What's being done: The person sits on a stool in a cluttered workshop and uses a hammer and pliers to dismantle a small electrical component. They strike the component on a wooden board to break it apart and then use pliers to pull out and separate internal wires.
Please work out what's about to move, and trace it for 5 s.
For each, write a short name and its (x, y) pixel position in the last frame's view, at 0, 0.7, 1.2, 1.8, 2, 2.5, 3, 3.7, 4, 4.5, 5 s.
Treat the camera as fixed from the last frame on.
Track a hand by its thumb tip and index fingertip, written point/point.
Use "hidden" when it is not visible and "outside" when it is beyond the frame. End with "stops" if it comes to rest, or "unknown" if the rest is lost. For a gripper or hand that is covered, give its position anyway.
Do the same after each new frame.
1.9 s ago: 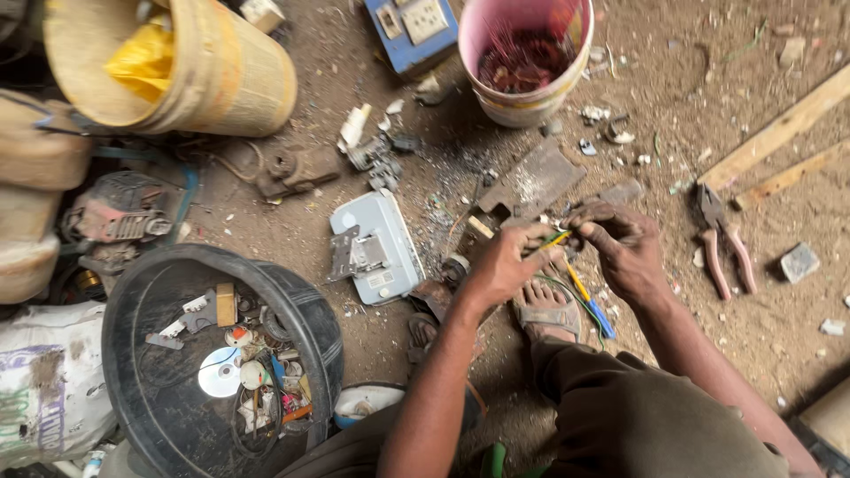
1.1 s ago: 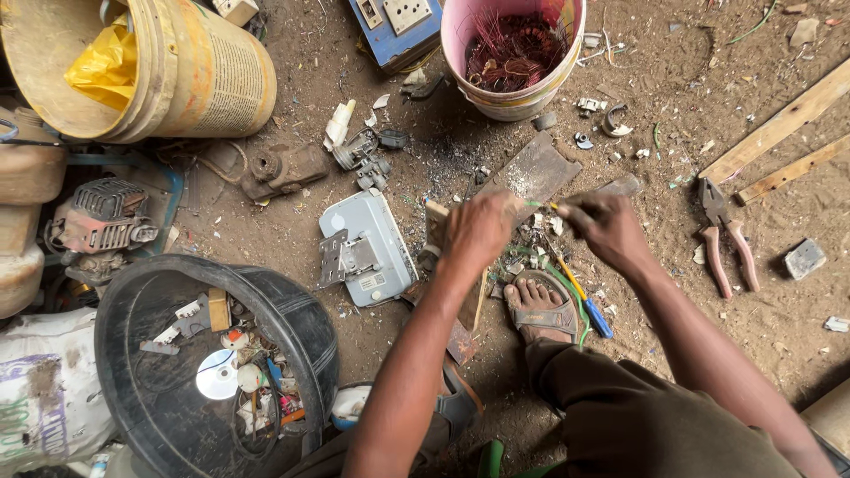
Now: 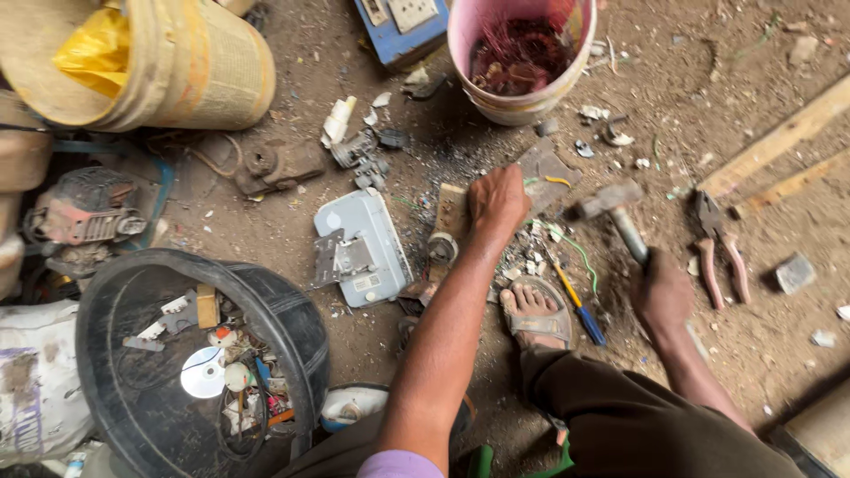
metal hammer: (627, 231) (591, 200) (577, 215) (600, 202) (576, 222) (573, 192) (586, 211) (630, 273) stops
small wooden board: (449, 223) (449, 223) (449, 223) (449, 223) (449, 223) (449, 223) (449, 223) (449, 223) (466, 226) (483, 230) (482, 265)
round bulb holder: (442, 247) (442, 247) (442, 247) (442, 247) (442, 247) (442, 247) (442, 247) (442, 247) (443, 261) (452, 264) (437, 257)
green wire: (534, 181) (529, 180) (530, 179) hidden hidden hidden hidden (538, 215) (553, 213) (540, 205) (549, 206)
green wire: (579, 252) (579, 252) (579, 252) (579, 252) (579, 252) (579, 252) (579, 252) (579, 252) (586, 267) (598, 291) (593, 271)
left hand: (516, 191)/(511, 190) (504, 189)/(507, 192) (507, 183)/(508, 183) (509, 186)/(508, 184) (507, 184)/(506, 177) (499, 183)/(498, 181) (499, 192)/(504, 185) (518, 222)/(516, 225) (552, 228)/(556, 207) (559, 203)/(563, 196) (528, 181)/(530, 180)
right hand: (634, 257)/(643, 253) (615, 227)/(616, 193) (597, 230)/(600, 198) (620, 224)/(623, 192) (603, 237)/(601, 210) (595, 223)/(596, 198) (596, 243)/(600, 213) (580, 240)/(586, 216) (576, 226)/(570, 219) (614, 213)/(603, 217) (762, 201)/(760, 179)

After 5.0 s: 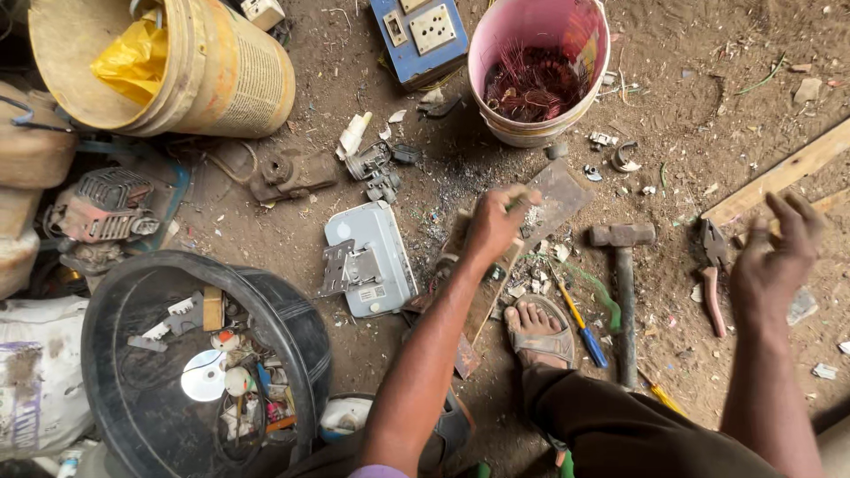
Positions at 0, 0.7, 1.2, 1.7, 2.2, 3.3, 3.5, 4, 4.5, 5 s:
small wooden board: (489, 279) (504, 266) (506, 262) (478, 297) (435, 317) (427, 334) (427, 338) (442, 322) (444, 312) (441, 306)
green wire: (557, 224) (568, 226) (566, 216) (522, 269) (467, 335) (475, 341) (468, 363) (454, 398) (490, 353) (481, 346)
green wire: (598, 289) (605, 266) (600, 261) (622, 341) (573, 422) outside outside outside outside outside
left hand: (538, 199)/(539, 199) (532, 248)/(513, 223) (535, 233)/(515, 213) (475, 267)/(484, 274) (433, 334)/(419, 308) (411, 370)/(399, 338) (408, 380)/(394, 350) (438, 362)/(433, 360) (449, 362)/(438, 349) (443, 360)/(437, 349)
right hand: (764, 227)/(763, 207) (592, 205)/(594, 207) (590, 198)/(589, 196) (544, 287)/(520, 260) (489, 348)/(465, 326) (514, 313)/(506, 304) (511, 336)/(484, 321) (497, 398)/(480, 360) (517, 471)/(481, 446) (490, 423)/(466, 376)

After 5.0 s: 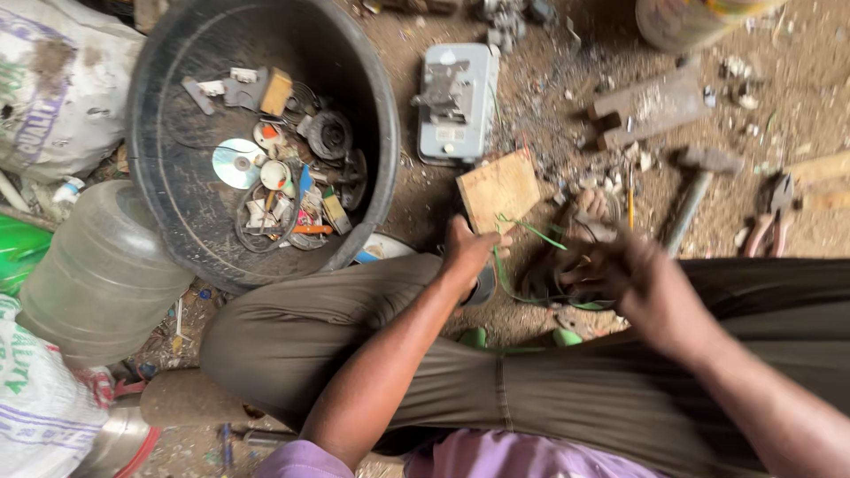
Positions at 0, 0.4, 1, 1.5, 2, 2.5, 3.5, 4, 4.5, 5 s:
small wooden board: (499, 194) (503, 193) (499, 195) (497, 199) (499, 194) (502, 195) (503, 203) (512, 206) (512, 203) (516, 208)
green wire: (542, 235) (564, 248) (541, 241) (514, 215) (525, 227) (575, 207) (589, 212) (649, 226) (628, 232) hidden
green wire: (507, 281) (509, 294) (491, 308) (478, 314) (478, 317) (489, 306) (528, 285) (539, 283) stops
left hand: (497, 235)/(491, 225) (495, 235)/(484, 223) (500, 241)/(501, 241) (500, 241)/(492, 234) (501, 239)/(492, 234) (501, 225)/(502, 230) (489, 205)/(489, 239) (480, 212)/(495, 201) (493, 231)/(495, 226) (498, 237)/(498, 229)
right hand: (594, 268)/(586, 218) (624, 312)/(583, 294) (583, 258)/(580, 250) (553, 206)/(558, 215) (580, 231)/(567, 229) (677, 198)/(663, 194) (685, 196)/(671, 180) (545, 237)/(538, 217) (548, 219)/(534, 217) (544, 222)/(538, 230)

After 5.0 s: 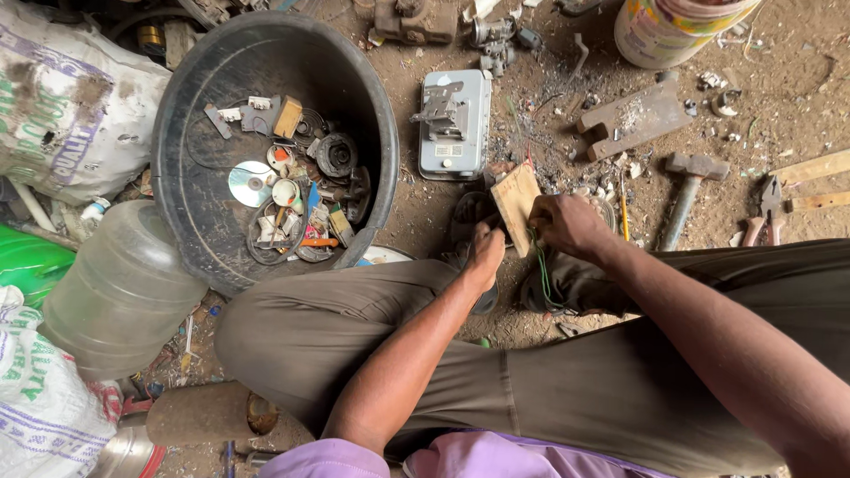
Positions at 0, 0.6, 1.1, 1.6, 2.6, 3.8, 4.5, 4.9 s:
pink-handled pliers: (766, 214) (766, 214) (766, 214) (766, 214) (766, 214) (645, 219) (602, 233) (590, 232)
small wooden board: (517, 204) (522, 196) (518, 193) (516, 198) (524, 187) (523, 182) (525, 185) (524, 189)
green wire: hidden hidden (639, 232) (651, 198) (604, 175) (606, 173) (614, 184) (617, 183)
green wire: (545, 279) (550, 270) (571, 261) (594, 252) (565, 209) (575, 211) (570, 220) (570, 225)
left hand: (500, 234)/(499, 228) (511, 233)/(503, 220) (508, 209)/(518, 210) (524, 226)/(515, 225) (515, 206)/(526, 212) (535, 217)/(535, 213) (538, 226)/(534, 223) (539, 230)/(534, 221)
right hand: (543, 215)/(538, 223) (542, 228)/(538, 217) (548, 216)/(536, 215) (566, 203)/(570, 211) (827, 254)/(831, 251) (652, 265)/(645, 243) (634, 253)/(608, 231) (609, 256)/(589, 227)

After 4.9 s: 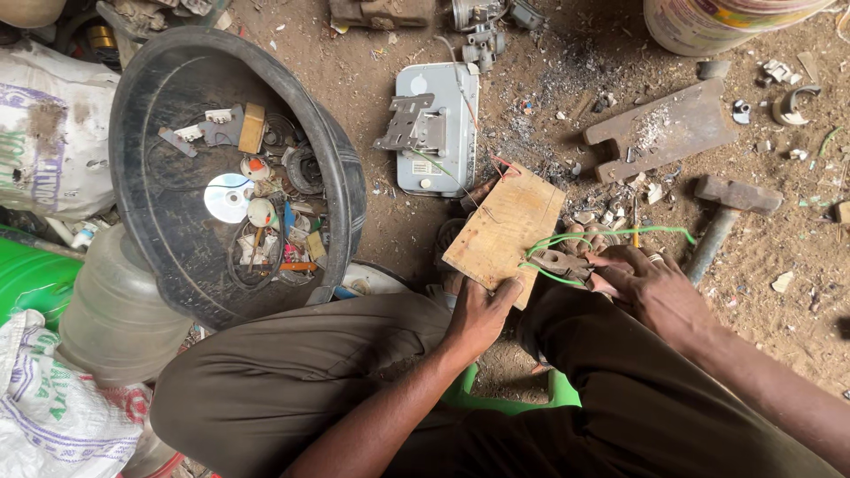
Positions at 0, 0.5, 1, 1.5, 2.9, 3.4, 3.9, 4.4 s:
pink-handled pliers: (588, 274) (558, 271) (564, 270) (591, 268) hidden hidden (736, 276) (736, 276)
small wooden board: (505, 234) (511, 231) (514, 228) (508, 226) (502, 213) (502, 203) (505, 203) (503, 209)
green wire: (611, 232) (617, 238) (602, 221) (584, 226) (569, 147) stops
green wire: (555, 276) (556, 282) (553, 281) (552, 282) (573, 237) (596, 210) (614, 224) (560, 227)
left hand: (517, 284)/(517, 267) (526, 286)/(522, 270) (525, 279)/(523, 278) (513, 278)/(511, 265) (507, 245)/(511, 242) (517, 220)/(509, 220) (511, 224)/(512, 224) (486, 235)/(501, 234)
right hand: (611, 300)/(592, 264) (590, 298)/(574, 265) (591, 295)/(597, 274) (599, 297)/(587, 277) (607, 248)/(607, 244) (652, 241)/(656, 207) (737, 276)/(718, 233) (588, 247)/(573, 211)

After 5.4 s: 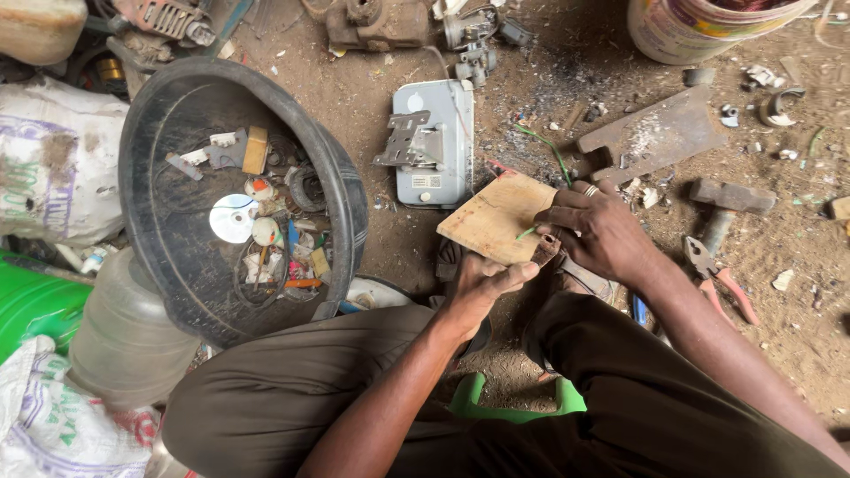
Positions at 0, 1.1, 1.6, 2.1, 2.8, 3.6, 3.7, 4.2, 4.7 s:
pink-handled pliers: (715, 278) (621, 266) (595, 262) (560, 251) (736, 290) hidden hidden hidden hidden
small wooden board: (498, 218) (498, 215) (506, 222) (502, 215) (504, 217) (523, 202) (529, 194) (493, 270) outside
round bulb holder: hidden hidden hidden hidden hidden (507, 241) (511, 267) (508, 373) outside
green wire: (530, 232) (553, 209) (560, 216) (576, 197) (566, 141) hidden hidden hidden hidden
left hand: (527, 272)/(530, 247) (496, 253)/(507, 227) (504, 260)/(509, 226) (503, 255)/(518, 237) (522, 265)/(523, 245) (532, 256)/(530, 244) (526, 264)/(526, 246) (484, 413)/(524, 326) outside
right hand: (558, 234)/(543, 220) (655, 304)/(633, 281) (641, 291)/(602, 258) (593, 282)/(580, 249) (707, 307)/(718, 298) (570, 204)/(567, 185) (573, 194)/(575, 173) (579, 292)/(577, 261) outside

